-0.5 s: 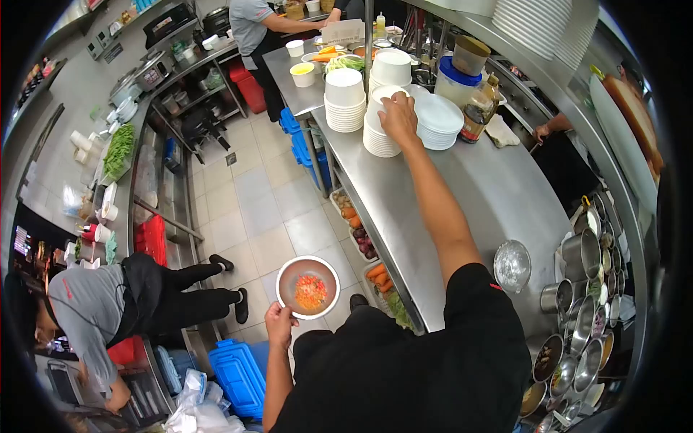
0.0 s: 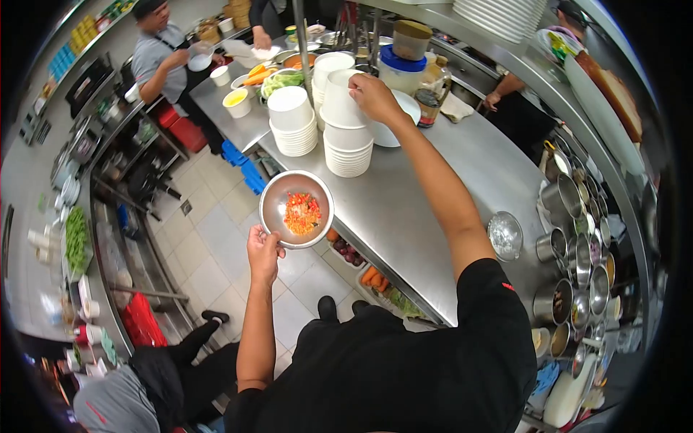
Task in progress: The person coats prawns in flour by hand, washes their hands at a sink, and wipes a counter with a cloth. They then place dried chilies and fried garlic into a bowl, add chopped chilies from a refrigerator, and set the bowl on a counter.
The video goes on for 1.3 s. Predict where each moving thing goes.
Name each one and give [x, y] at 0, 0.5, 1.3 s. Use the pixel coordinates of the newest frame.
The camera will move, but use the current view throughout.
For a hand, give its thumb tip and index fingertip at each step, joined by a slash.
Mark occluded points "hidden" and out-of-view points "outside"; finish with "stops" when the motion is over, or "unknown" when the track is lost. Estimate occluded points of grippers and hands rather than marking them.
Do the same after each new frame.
steel bowl with chopped chilies: [297, 209] [377, 181] [462, 160]
white paper bowl: [344, 96] [418, 185] [456, 186]
left hand: [277, 232]/[271, 227] [345, 189]/[343, 176] [445, 158]/[440, 165]
right hand: [353, 92]/[355, 89] [443, 200]/[441, 200] [510, 251]/[506, 256]

